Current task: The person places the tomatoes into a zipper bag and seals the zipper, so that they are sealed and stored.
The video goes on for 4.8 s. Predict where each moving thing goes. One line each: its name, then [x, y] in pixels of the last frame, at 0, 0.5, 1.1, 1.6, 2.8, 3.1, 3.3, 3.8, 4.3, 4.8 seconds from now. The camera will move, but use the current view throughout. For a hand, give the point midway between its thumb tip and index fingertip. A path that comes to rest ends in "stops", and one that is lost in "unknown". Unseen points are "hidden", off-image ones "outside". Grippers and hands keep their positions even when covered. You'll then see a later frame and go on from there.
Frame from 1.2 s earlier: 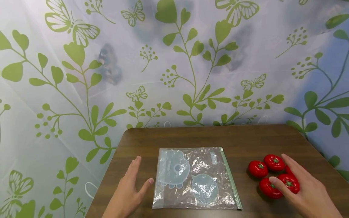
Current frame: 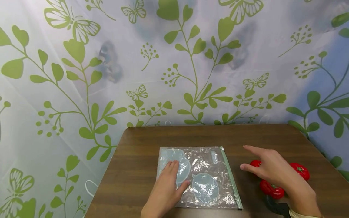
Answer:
clear zipper bag with blue prints: [196, 177] [196, 177] [195, 175] [193, 175] [190, 174] [189, 175] stops
left hand: [186, 173] [190, 179] [188, 179] [183, 178] [182, 181] [181, 180] [180, 176] [190, 174] [215, 182] [231, 187]
right hand: [245, 159] [237, 159] [231, 163] [230, 163] [221, 163] stops

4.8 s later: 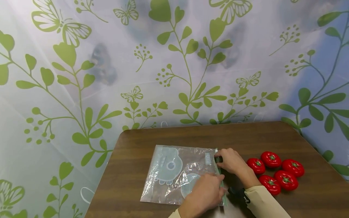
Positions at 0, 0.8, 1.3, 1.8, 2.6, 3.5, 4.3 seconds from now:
clear zipper bag with blue prints: [184, 175] [182, 174] [180, 173] [179, 174] [166, 173] [161, 176] [163, 177]
left hand: [228, 185] [221, 184] [217, 187] [216, 185] [198, 175] [194, 176] [197, 179]
right hand: [218, 163] [217, 164] [216, 163] [215, 163] [221, 153] [280, 166] [313, 166]

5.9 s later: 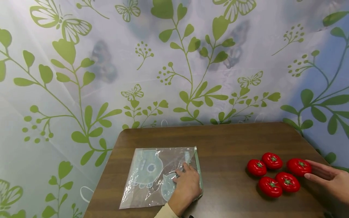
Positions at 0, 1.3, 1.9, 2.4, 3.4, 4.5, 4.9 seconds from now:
red tomato: [299, 167] [270, 178] [239, 165] [218, 159] [200, 168] [194, 166] [189, 168]
left hand: [198, 179] [198, 178] [198, 178] [197, 177] [197, 177] [196, 171] [196, 171]
right hand: [307, 165] [280, 178] [246, 167] [225, 158] [205, 167] [196, 169] [197, 169]

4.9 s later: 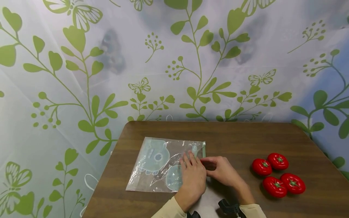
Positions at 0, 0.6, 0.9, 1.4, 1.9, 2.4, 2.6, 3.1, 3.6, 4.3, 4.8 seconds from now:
red tomato: [195, 165] [187, 167] [182, 168] stops

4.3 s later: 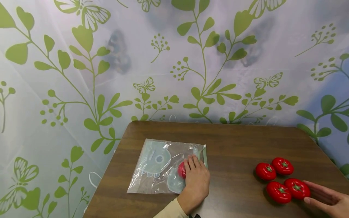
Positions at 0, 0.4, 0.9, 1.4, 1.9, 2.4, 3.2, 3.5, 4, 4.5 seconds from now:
red tomato: [297, 188] [298, 188] [296, 188] [304, 189] [295, 183] [275, 177] [239, 166] [228, 164] [218, 165] [211, 166]
right hand: [310, 188] [309, 189] [306, 186] [315, 187] [306, 181] [285, 177] [247, 166] [236, 165] [225, 164] [217, 165]

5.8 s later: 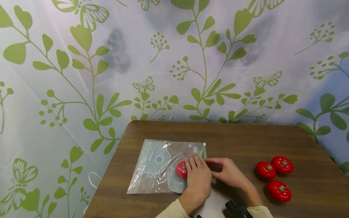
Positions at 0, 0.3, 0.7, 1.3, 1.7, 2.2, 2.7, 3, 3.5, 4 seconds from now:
right hand: [208, 167] [206, 168] [201, 167] [223, 169] [245, 170] [268, 176] [287, 183] [296, 186] [292, 189] [287, 190]

